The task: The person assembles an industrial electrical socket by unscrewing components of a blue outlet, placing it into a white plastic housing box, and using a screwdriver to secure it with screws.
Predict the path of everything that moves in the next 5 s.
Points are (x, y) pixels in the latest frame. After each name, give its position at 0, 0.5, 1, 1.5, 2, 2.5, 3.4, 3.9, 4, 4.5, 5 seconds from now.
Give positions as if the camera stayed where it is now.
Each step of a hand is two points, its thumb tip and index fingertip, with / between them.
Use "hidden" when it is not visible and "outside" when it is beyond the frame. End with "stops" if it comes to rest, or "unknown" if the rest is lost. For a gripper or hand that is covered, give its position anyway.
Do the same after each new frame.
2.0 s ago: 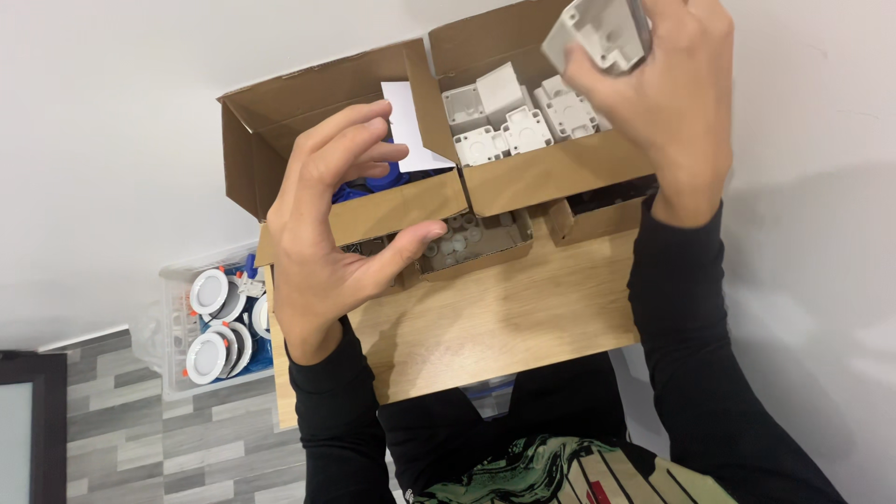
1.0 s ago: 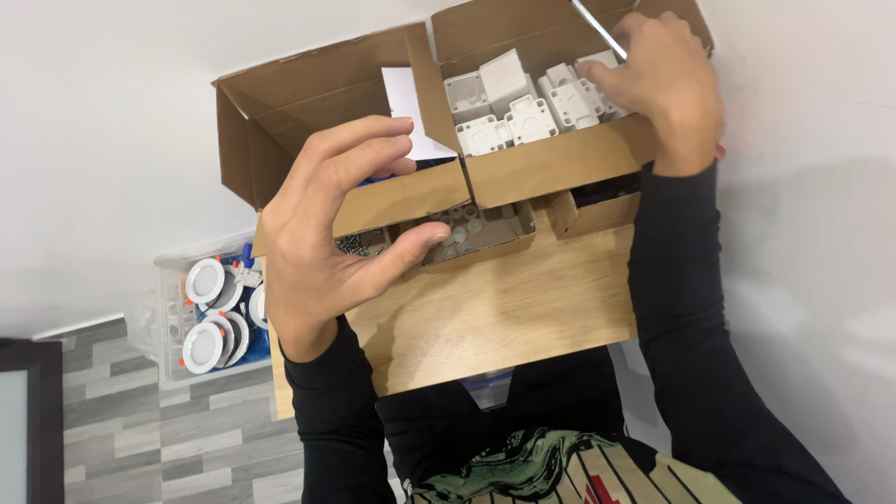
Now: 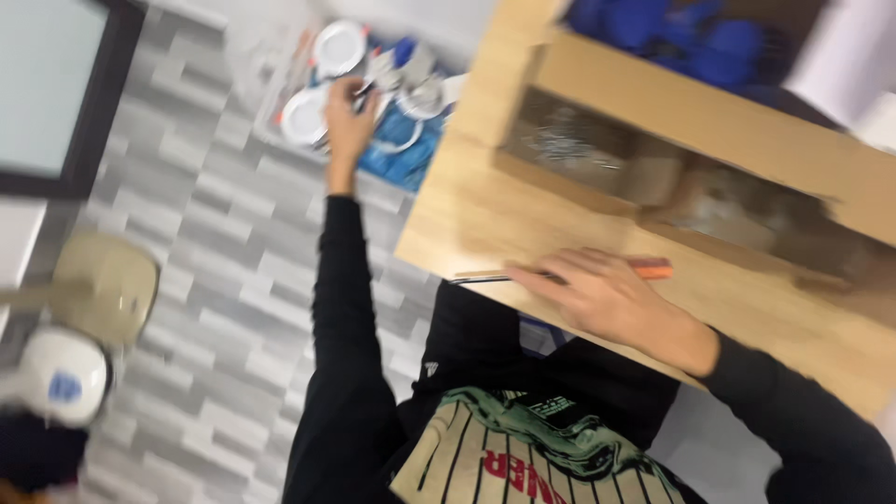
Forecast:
orange-handled screwdriver: (563, 274) (563, 267) (550, 272) (553, 258) (561, 235) stops
white socket housing with blue outlet: (413, 62) (413, 62) (394, 74) (374, 87) (369, 251) (618, 334) (651, 341) (654, 342) (653, 342) (657, 344) (648, 337)
small translucent white threaded cap: hidden hidden hidden hidden hidden (601, 323) (624, 333) (640, 337) (639, 335) (635, 332) (631, 329)
left hand: (376, 91)/(364, 81) (420, 93)/(396, 77) (420, 71)/(398, 62) (390, 93)/(356, 72) (389, 254)/(341, 215) (613, 361)/(629, 316) (653, 362)/(656, 317) (644, 351)/(657, 333) (642, 344)/(659, 334) (636, 341)/(662, 341) (640, 348)/(648, 329)
right hand: (567, 271)/(509, 264) (551, 252)/(512, 255) (535, 260)/(499, 259) (536, 255)/(501, 249) (545, 257)/(531, 247) (591, 341)/(622, 295) (607, 344)/(641, 304) (608, 342)/(642, 302) stops

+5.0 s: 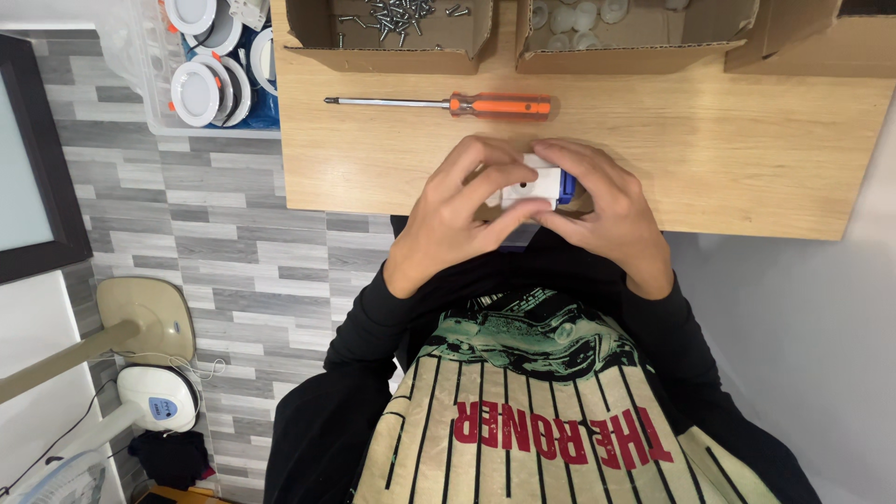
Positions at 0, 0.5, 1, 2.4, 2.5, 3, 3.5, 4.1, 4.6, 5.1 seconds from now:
small translucent white threaded cap: (522, 182) (521, 183) hidden hidden hidden (523, 184) (524, 186) (501, 190) (434, 170) (449, 134)
left hand: (540, 200)/(538, 175) (551, 201)/(552, 169) (517, 189)/(549, 191) (538, 207)/(554, 187) (530, 198)/(551, 186) (542, 210)/(554, 176) (552, 202)/(547, 168) (516, 214)/(497, 191) (408, 143)/(466, 164) (446, 133)/(470, 113)

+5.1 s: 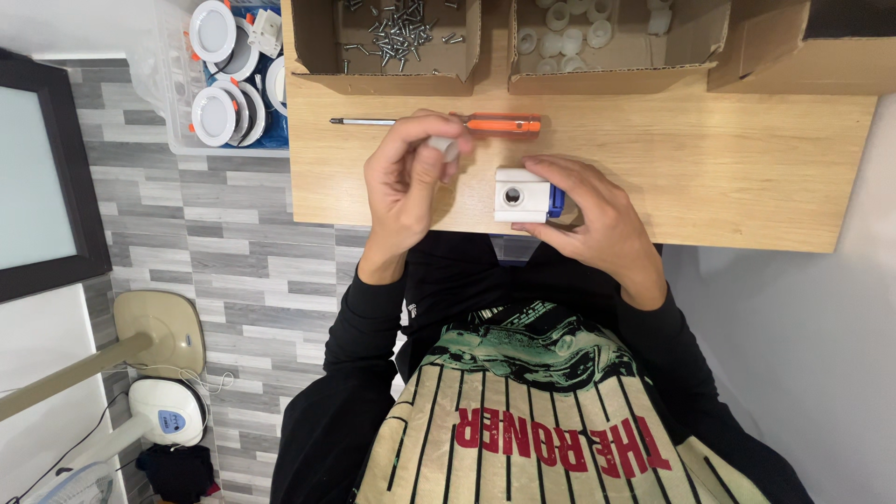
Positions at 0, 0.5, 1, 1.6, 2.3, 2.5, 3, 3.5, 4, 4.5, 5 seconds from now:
orange-handled screwdriver: (437, 123) (437, 123) (437, 123) (437, 123) (437, 123) (437, 123) (438, 123) (460, 187) (689, 238) (699, 245) (681, 242)
small translucent white threaded cap: (442, 147) (464, 131) (448, 132) (499, 122) hidden hidden hidden hidden hidden hidden hidden
left hand: (439, 146)/(462, 128) (474, 149)/(471, 134) (436, 130)/(464, 116) (492, 111)/(523, 97) (566, 61)/(561, 61) (575, 92)/(555, 65) (467, 132)/(480, 128) (484, 197)/(510, 193) (516, 257)/(511, 241) (557, 222)/(550, 178) (547, 221)/(546, 181)
right hand: (517, 221)/(528, 163) (516, 221)/(529, 162) (515, 227)/(529, 165) (514, 228)/(530, 165) (516, 226)/(529, 163) (516, 227)/(530, 164) (514, 228)/(529, 162) (605, 233)/(620, 166) (746, 271)/(767, 248) (790, 269)/(783, 249) (766, 262)/(763, 245)

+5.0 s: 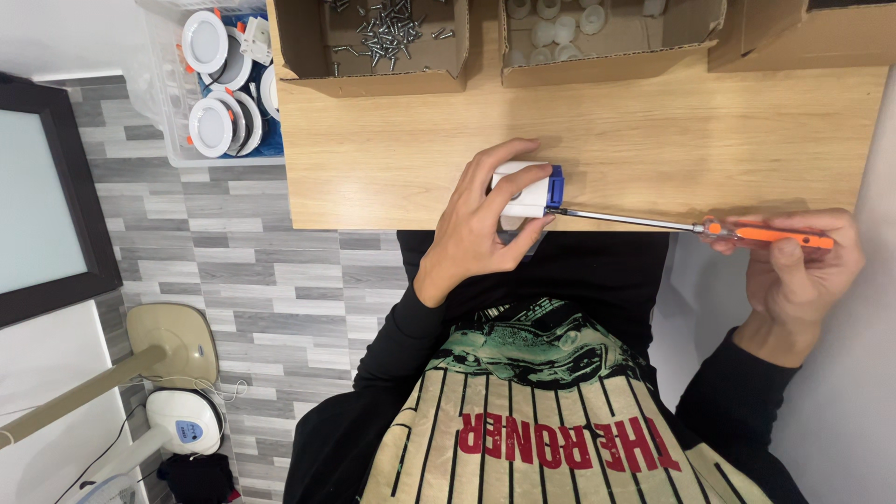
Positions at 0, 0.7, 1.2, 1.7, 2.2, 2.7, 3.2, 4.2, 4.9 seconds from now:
orange-handled screwdriver: (692, 227) (679, 235) (673, 243) (674, 249) (670, 251) (668, 259) (672, 260) (670, 259) (674, 269)
white socket housing with blue outlet: (526, 189) (528, 196) (528, 201) (526, 214) (526, 224) (526, 224) (528, 221) (525, 225) (524, 231)
left hand: (550, 211)/(547, 170) (541, 218)/(548, 178) (544, 223)/(549, 182) (543, 233)/(549, 195) (545, 240)/(549, 202) (545, 241)/(548, 203) (544, 239)/(548, 201) (543, 242)/(547, 202) (545, 247)/(551, 210)
right hand: (783, 242)/(779, 225) (743, 253)/(749, 230) (758, 223)/(727, 234) (723, 263)/(752, 255) (720, 252)/(732, 247) (728, 246)/(717, 247) (746, 255)/(727, 235) (731, 251)/(730, 246) (730, 261)/(730, 252)

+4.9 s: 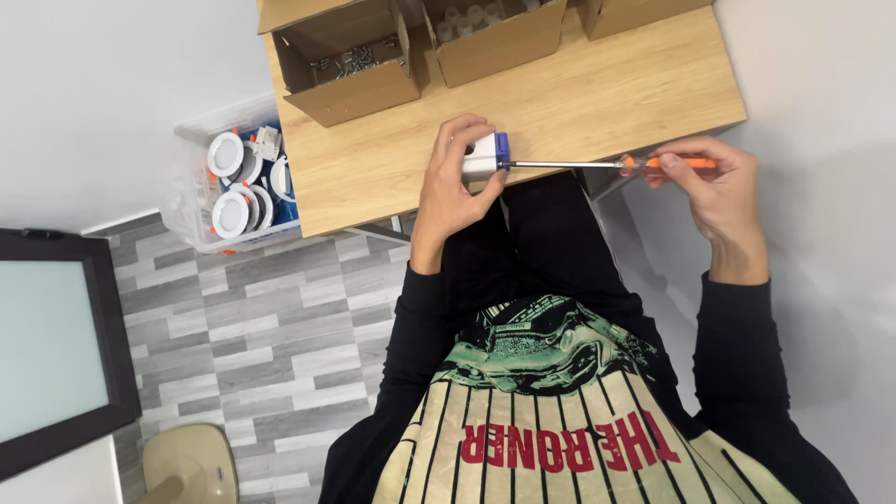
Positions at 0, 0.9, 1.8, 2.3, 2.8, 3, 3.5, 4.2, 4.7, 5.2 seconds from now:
orange-handled screwdriver: (613, 165) (614, 128) (614, 126) (621, 127) (614, 120) (615, 106) (613, 124) (619, 108) (619, 118) (615, 117)
white socket housing with blue outlet: (480, 154) (478, 97) (463, 101) (464, 102) (479, 83) (483, 80) (479, 96) stops
left hand: (502, 169)/(495, 131) (500, 126)/(482, 86) (488, 127)/(471, 92) (488, 126)/(471, 93) (498, 112)/(480, 82) (500, 112)/(483, 78) (493, 124)/(480, 87) (496, 124)/(483, 90) stops
right hand: (661, 157)/(659, 152) (654, 130)/(664, 110) (675, 98)/(673, 87) (672, 113)/(686, 97) (657, 94)/(662, 85) (655, 100)/(672, 74) (657, 105)/(670, 91) (662, 107)/(677, 79) (663, 89)/(667, 81) (654, 91)/(658, 78)

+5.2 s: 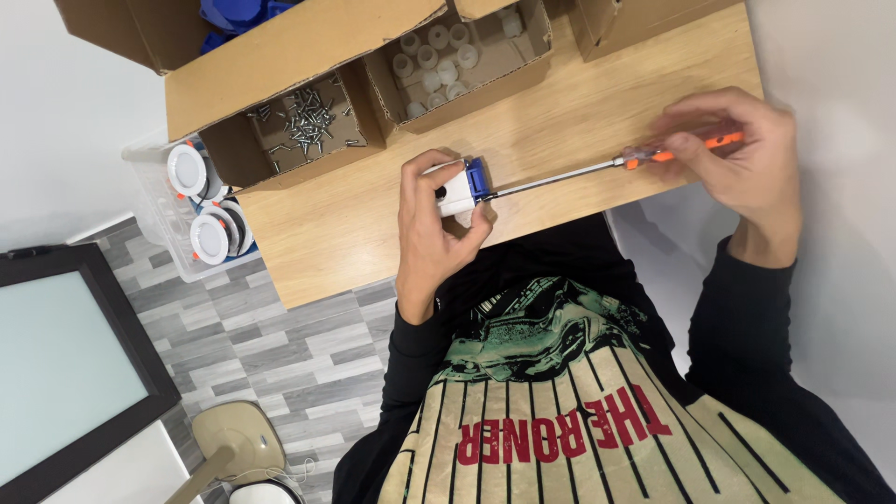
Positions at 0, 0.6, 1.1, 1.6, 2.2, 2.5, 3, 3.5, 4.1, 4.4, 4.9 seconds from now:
orange-handled screwdriver: (617, 162) (618, 163) (626, 165) (628, 168) (628, 168) (626, 170) (632, 174) (653, 170) (642, 167) (643, 162) (629, 172)
white socket housing with blue outlet: (458, 185) (460, 186) (459, 186) (461, 186) (461, 186) (458, 188) (456, 187) (447, 190) (446, 189) (446, 193) (440, 195)
small metal screw: hidden hidden hidden hidden (484, 199) (484, 199) (487, 206) (286, 159) hidden hidden hidden
left hand: (484, 201)/(458, 167) (480, 201)/(461, 168) (480, 202)/(460, 169) (482, 203)/(460, 169) (485, 201)/(461, 166) (485, 201)/(461, 168) (486, 208)/(479, 204) (286, 152)/(282, 172) (487, 206)/(448, 159) (485, 213)/(453, 180) (483, 211)/(449, 203)
right hand: (665, 135)/(671, 115) (663, 165)/(682, 140) (682, 165)/(702, 136) (669, 170)/(683, 147) (671, 172)/(687, 146) (672, 183)/(692, 168) (683, 181)/(712, 175) (706, 176)/(739, 171) (731, 139)/(733, 130) (729, 134)/(734, 125) (707, 152)/(716, 136)

